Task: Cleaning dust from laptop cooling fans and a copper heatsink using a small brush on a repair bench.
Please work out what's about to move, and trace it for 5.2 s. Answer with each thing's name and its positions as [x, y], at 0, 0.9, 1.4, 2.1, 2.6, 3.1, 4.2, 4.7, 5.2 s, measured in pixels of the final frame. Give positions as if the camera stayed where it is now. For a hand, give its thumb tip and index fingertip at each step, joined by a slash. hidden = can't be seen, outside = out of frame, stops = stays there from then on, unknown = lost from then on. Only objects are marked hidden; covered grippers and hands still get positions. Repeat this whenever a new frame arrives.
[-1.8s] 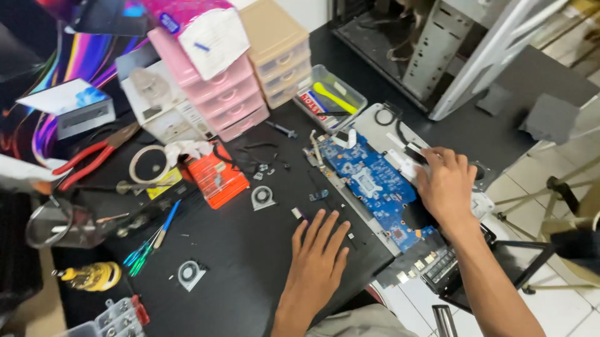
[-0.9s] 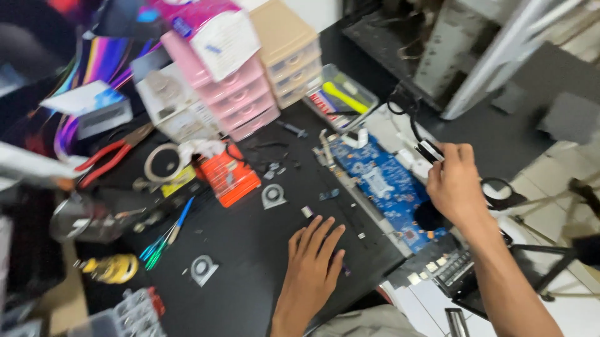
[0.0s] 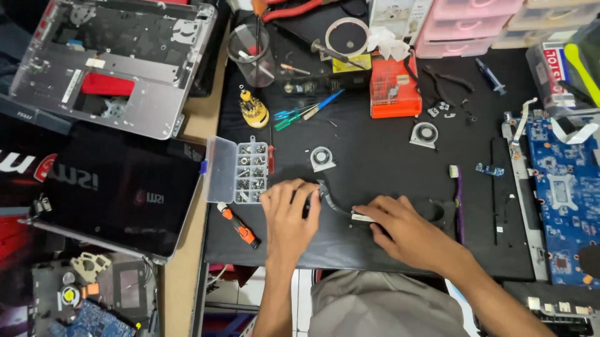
black heatsink with heat pipe and two fan frames: [367, 219] [335, 224] [341, 233] [343, 234] [344, 233] [342, 234] [340, 235] [341, 230] [343, 230]
purple toothbrush: [459, 206] [440, 202] [404, 220] [391, 210] [405, 212] [404, 207] [414, 203] [412, 211] [416, 199]
left hand: [316, 190]/[317, 190] [352, 226]/[355, 216] [327, 237]/[323, 212] [283, 245]/[285, 211] [277, 245]/[287, 211] [273, 245]/[286, 214] [285, 241]/[284, 218] [369, 232]/[370, 227] [353, 231]/[375, 223]
right hand: [372, 227]/[355, 213] [445, 212]/[448, 209] [398, 235]/[397, 199] [395, 226]/[385, 198] [408, 225]/[397, 198] [407, 224]/[396, 197] [415, 226]/[404, 196] [422, 217]/[414, 207] [428, 205]/[419, 197]

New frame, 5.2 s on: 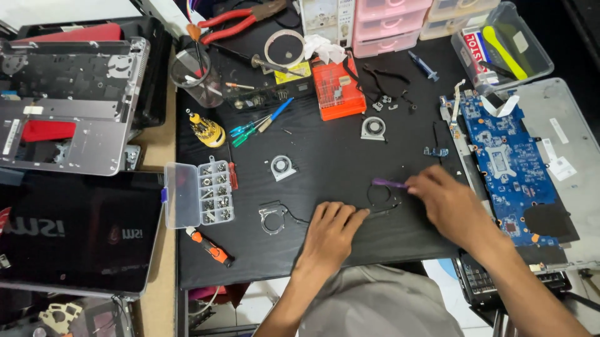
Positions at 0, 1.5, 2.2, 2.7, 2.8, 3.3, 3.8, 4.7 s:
purple toothbrush: [405, 186] [401, 179] [419, 188] [421, 180] [410, 194] [414, 189] [400, 197] [418, 182]
left hand: [343, 219]/[365, 211] [338, 228]/[370, 207] [339, 231]/[371, 202] [337, 229]/[371, 201] [340, 229]/[371, 202] [340, 229]/[372, 201] [357, 218]/[363, 196] [342, 224]/[374, 202]
right hand: [418, 193]/[409, 185] [414, 181]/[403, 175] [441, 189]/[424, 183] [442, 175]/[425, 176] [425, 187]/[412, 193] [423, 184]/[413, 186] [412, 189]/[400, 192] [426, 180]/[423, 186]

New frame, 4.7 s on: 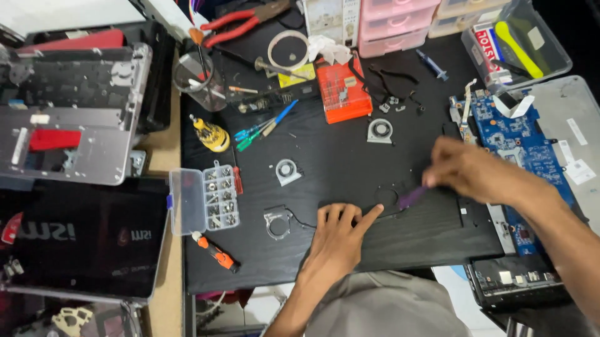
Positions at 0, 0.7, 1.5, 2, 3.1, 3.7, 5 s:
purple toothbrush: [426, 186] [406, 185] [411, 212] [409, 225] [435, 199] [429, 209] [429, 199]
left hand: [347, 230]/[380, 208] [349, 229]/[378, 209] [348, 227]/[371, 217] stops
right hand: [434, 185]/[431, 190] [416, 179]/[407, 182] [425, 218]/[412, 211] [419, 240]/[412, 220] [469, 196]/[439, 199] [442, 217]/[429, 203] [439, 204]/[425, 195]

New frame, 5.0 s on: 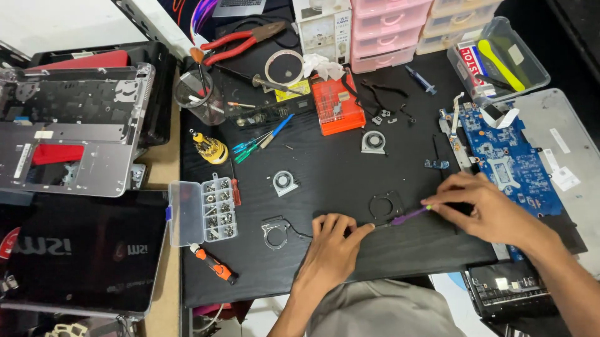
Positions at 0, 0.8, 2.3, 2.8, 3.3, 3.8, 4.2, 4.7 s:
purple toothbrush: [426, 208] [424, 177] [421, 196] [409, 187] [405, 182] [401, 179] [406, 202] [425, 195]
right hand: [436, 212]/[422, 204] [434, 178]/[423, 172] [432, 198]/[421, 194] [418, 187]/[409, 182] [414, 183]/[406, 177] [407, 181]/[400, 176] [415, 199]/[405, 201] [431, 194]/[424, 190]

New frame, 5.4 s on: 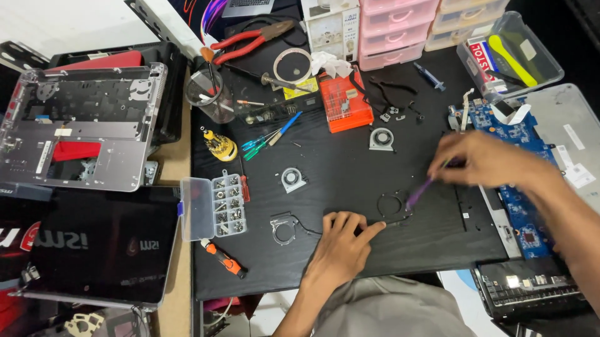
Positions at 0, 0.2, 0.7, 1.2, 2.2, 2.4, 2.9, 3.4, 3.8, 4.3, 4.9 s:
purple toothbrush: [428, 182] [423, 192] [417, 188] [413, 173] [403, 169] [396, 178] [399, 184] [419, 183] [424, 183] [424, 191] [412, 197]
right hand: [436, 184]/[428, 181] [427, 191]/[420, 191] [421, 184]/[414, 182] [418, 171]/[412, 168] [406, 168]/[403, 165] [398, 175]/[395, 175] [401, 182]/[398, 181] [425, 178]/[419, 178] [432, 179]/[427, 179] [426, 188]/[422, 188] [415, 194]/[410, 193]

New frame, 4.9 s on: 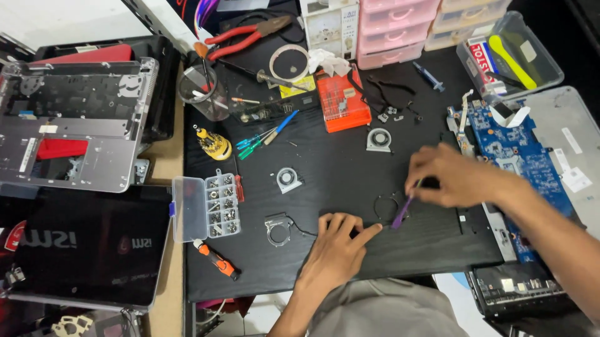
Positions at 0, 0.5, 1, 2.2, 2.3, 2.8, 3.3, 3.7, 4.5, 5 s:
purple toothbrush: [410, 198] [401, 195] [396, 194] [430, 201] [427, 188] [431, 197] [409, 212] [413, 194] [419, 178] [404, 182]
right hand: [412, 196]/[407, 194] [399, 192]/[399, 195] [397, 192]/[394, 194] [432, 200]/[426, 201] [434, 187]/[424, 185] [435, 198]/[429, 193] [411, 211]/[407, 211] [416, 194]/[417, 191] [425, 175]/[423, 171] [411, 181]/[407, 179]

